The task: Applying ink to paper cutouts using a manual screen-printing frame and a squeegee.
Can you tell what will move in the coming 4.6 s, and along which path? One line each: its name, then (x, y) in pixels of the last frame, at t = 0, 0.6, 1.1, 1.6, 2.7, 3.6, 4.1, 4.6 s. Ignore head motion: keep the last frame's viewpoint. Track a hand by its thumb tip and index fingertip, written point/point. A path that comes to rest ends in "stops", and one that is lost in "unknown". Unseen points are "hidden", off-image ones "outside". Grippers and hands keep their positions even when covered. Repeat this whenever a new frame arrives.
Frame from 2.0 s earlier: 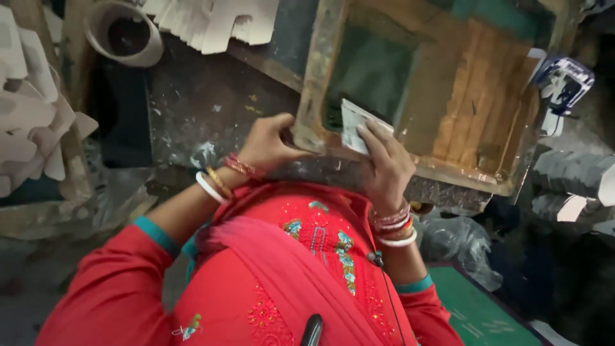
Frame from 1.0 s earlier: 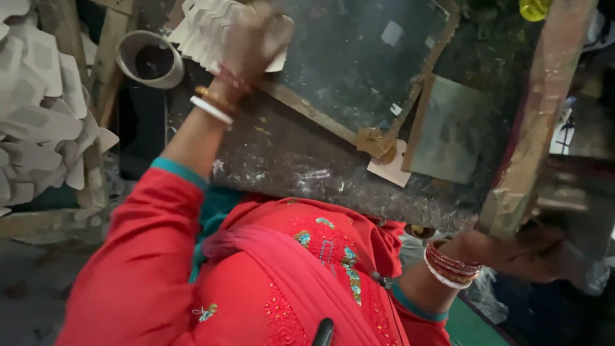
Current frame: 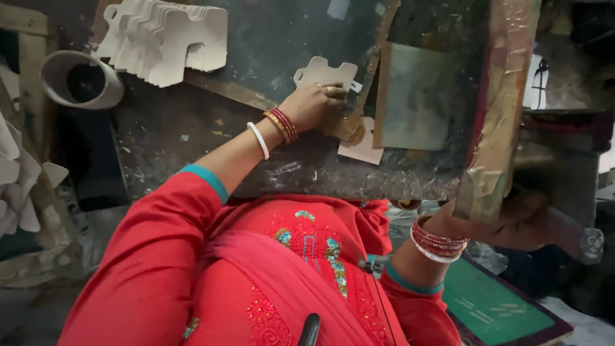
wooden screen-printing frame: (504, 96) (459, 82) (391, 86) (392, 86) (393, 80) (455, 74) (470, 60) (477, 83)
small metal squeegee: (562, 173) (489, 142) (329, 66) (322, 120) (324, 130) (497, 146) (514, 160) (523, 162)
white paper cutout: (194, 37) (194, 37) (194, 37) (194, 37) (194, 37) (194, 37) (184, 50) (311, 72)
left hand: (331, 111)/(347, 107) (334, 144)/(344, 144) (292, 172)/(270, 153) (289, 170)/(268, 151) (286, 170)/(257, 152) (319, 59)/(314, 48) (220, 72)/(217, 65) (322, 99)/(333, 91)
right hand: (512, 184)/(548, 194) (474, 166)/(492, 154) (346, 78)/(334, 65) (336, 134)/(322, 121) (327, 145)/(314, 131) (488, 168)/(478, 158) (499, 181)/(514, 169) (508, 187)/(512, 176)

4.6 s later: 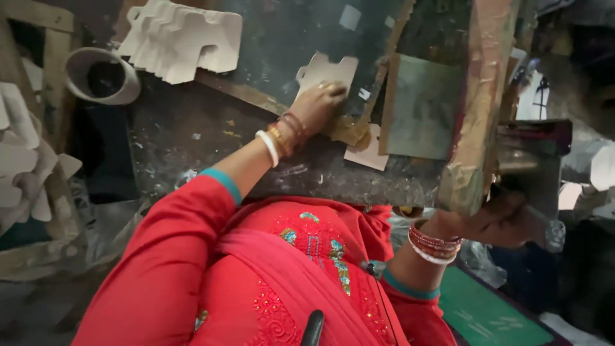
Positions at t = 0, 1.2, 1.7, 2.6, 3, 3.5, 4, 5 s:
wooden screen-printing frame: (488, 96) (399, 87) (402, 89) (437, 86) (482, 74) (490, 74) (483, 105) (416, 81)
small metal squeegee: (531, 173) (345, 123) (336, 88) (458, 156) (530, 169) (529, 174) (528, 180) (376, 148)
white paper cutout: (208, 38) (208, 38) (208, 38) (208, 38) (208, 38) (205, 40) (339, 66) (353, 83)
left hand: (333, 106)/(344, 98) (294, 162)/(283, 154) (285, 174)/(263, 154) (325, 120)/(329, 97) (311, 49)/(305, 44) (238, 70)/(239, 62) (345, 99)/(353, 92) (305, 148)/(302, 138)
right hand: (517, 197)/(520, 187) (362, 137)/(358, 120) (337, 106)/(327, 86) (441, 165)/(455, 162) (501, 182)/(494, 186) (509, 197)/(497, 201) (513, 203)/(506, 206) (392, 154)/(396, 144)

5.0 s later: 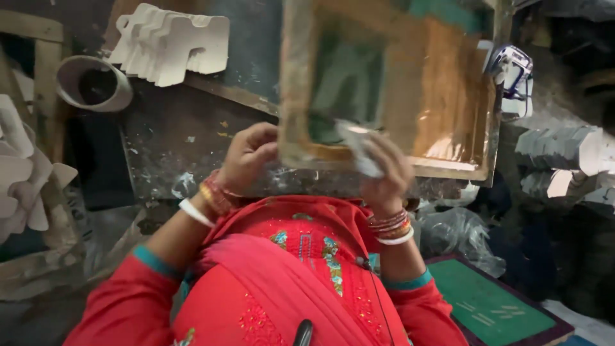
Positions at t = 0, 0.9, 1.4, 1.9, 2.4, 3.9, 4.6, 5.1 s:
wooden screen-printing frame: (394, 75) (389, 87) (410, 76) (432, 61) (448, 70) (373, 89) (377, 89) (435, 74)
small metal squeegee: (358, 146) (315, 137) (426, 137) (475, 129) (501, 155) (313, 78) (309, 157) (477, 143)
white paper cutout: (346, 72) (346, 72) (346, 72) outside hidden hidden hidden hidden
white paper cutout: (196, 42) (196, 42) (196, 42) (196, 42) (233, 74) hidden hidden (316, 86)
left hand: (287, 151)/(284, 140) (274, 178)/(248, 156) (312, 140)/(315, 118) (253, 10)/(245, 5) (260, 91)/(262, 86) (272, 171)/(247, 152) (272, 182)/(245, 162) (310, 83)/(308, 69)
right hand: (375, 151)/(379, 140) (321, 159)/(305, 137) (414, 150)/(433, 141) (469, 155)/(463, 143) (489, 174)/(491, 169) (326, 88)/(316, 77) (315, 174)/(302, 155) (460, 168)/(473, 157)

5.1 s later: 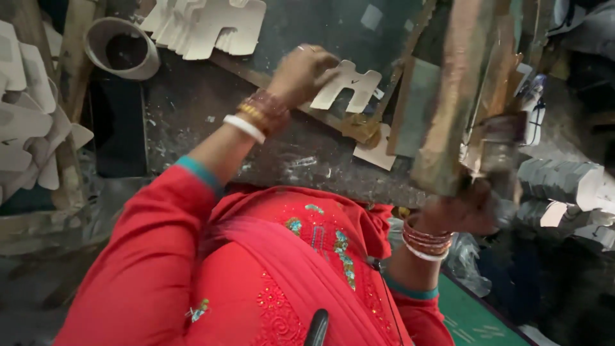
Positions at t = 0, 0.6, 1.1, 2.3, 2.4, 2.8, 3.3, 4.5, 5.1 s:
wooden screen-printing frame: (471, 86) (492, 76) (494, 99) (414, 90) (408, 92) (406, 91) (405, 98) (472, 88) (488, 72)
small metal squeegee: (503, 159) (517, 167) (526, 179) (349, 136) (361, 100) (363, 106) (352, 72) (506, 154) (521, 171)
white paper cutout: (231, 22) (232, 24) (315, 83) hidden hidden hidden hidden (349, 81) hidden
left hand: (342, 80)/(342, 66) (257, 39)/(252, 12) (321, 106)/(326, 101) (294, 142)/(293, 135) (295, 161)/(275, 143) (297, 161)/(269, 145) (296, 165)/(272, 143) (331, 62)/(330, 58) (255, 63)/(252, 40)
right hand: (482, 181)/(495, 172) (508, 184)/(500, 170) (518, 197)/(519, 187) (364, 145)/(361, 133) (377, 115)/(371, 102) (373, 116)/(370, 105) (363, 82)/(358, 71) (488, 173)/(484, 166) (511, 187)/(507, 189)

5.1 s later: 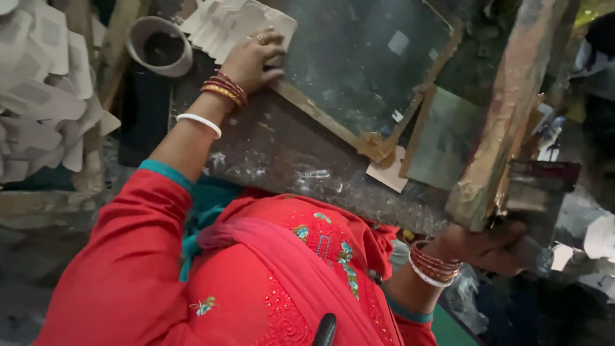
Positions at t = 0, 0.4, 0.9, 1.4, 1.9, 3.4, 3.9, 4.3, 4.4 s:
wooden screen-printing frame: (514, 106) (512, 116) (502, 138) (515, 151) (436, 109) (497, 104) (514, 102) (507, 130) (511, 137)
small metal squeegee: (538, 207) (535, 212) (541, 206) (557, 220) (368, 146) (526, 183) (537, 200) (540, 203) (546, 205)
white paper cutout: (261, 34) (258, 33) (365, 78) (372, 100) hidden (371, 94) hidden hidden hidden
white paper cutout: hidden hidden (261, 20) (261, 20) (261, 20) (261, 20) (249, 27) (345, 88) (360, 84)
left hand: (281, 70)/(281, 47) (274, 62)/(272, 60) (363, 109)/(374, 106) (366, 130)/(371, 129) (322, 160)/(310, 150) (366, 74)/(363, 59) (265, 58)/(263, 38) (342, 114)/(353, 109) (355, 113)/(369, 108)
right hand: (527, 222)/(521, 223) (524, 228)/(536, 218) (529, 250)/(544, 246) (534, 236)/(553, 219) (384, 160)/(386, 144) (506, 197)/(502, 196) (523, 220)/(516, 220) (524, 226)/(527, 224) (526, 227)/(534, 229)

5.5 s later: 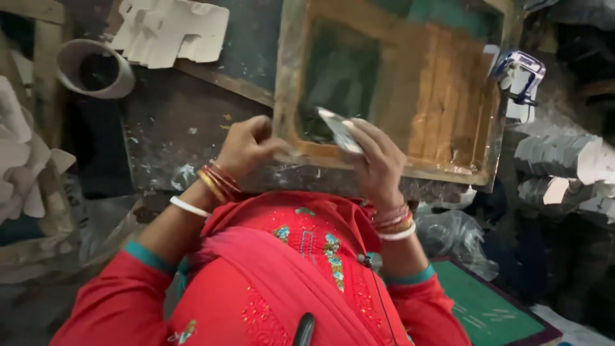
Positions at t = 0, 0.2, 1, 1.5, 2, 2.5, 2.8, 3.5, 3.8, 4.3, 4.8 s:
wooden screen-printing frame: (396, 75) (386, 88) (389, 89) (474, 78) (473, 70) (474, 100) (485, 110) (413, 75) (391, 87) (393, 93) (428, 82)
small metal squeegee: (340, 131) (324, 81) (327, 142) (521, 143) (521, 154) (522, 151) (543, 160) (384, 129) (328, 71) (326, 124) (420, 146)
white paper cutout: (192, 29) (192, 29) (192, 29) (192, 29) (184, 32) (320, 69) (334, 81) (331, 90) stops
left hand: (289, 147)/(276, 144) (278, 168)/(253, 145) (282, 173)/(259, 151) (325, 58)/(321, 48) (214, 53)/(205, 31) (333, 98)/(340, 90) (343, 111)/(348, 105) (310, 139)/(310, 140) (281, 165)/(258, 144) (282, 174)/(260, 149) (331, 169)/(332, 145)
right hand: (361, 143)/(355, 125) (336, 92)/(329, 76) (332, 165)/(325, 146) (505, 170)/(506, 157) (506, 174)/(498, 175) (515, 182)/(517, 180) (527, 185)/(541, 164) (386, 143)/(392, 132) (337, 83)/(331, 68) (329, 144)/(318, 120) (407, 157)/(427, 152)

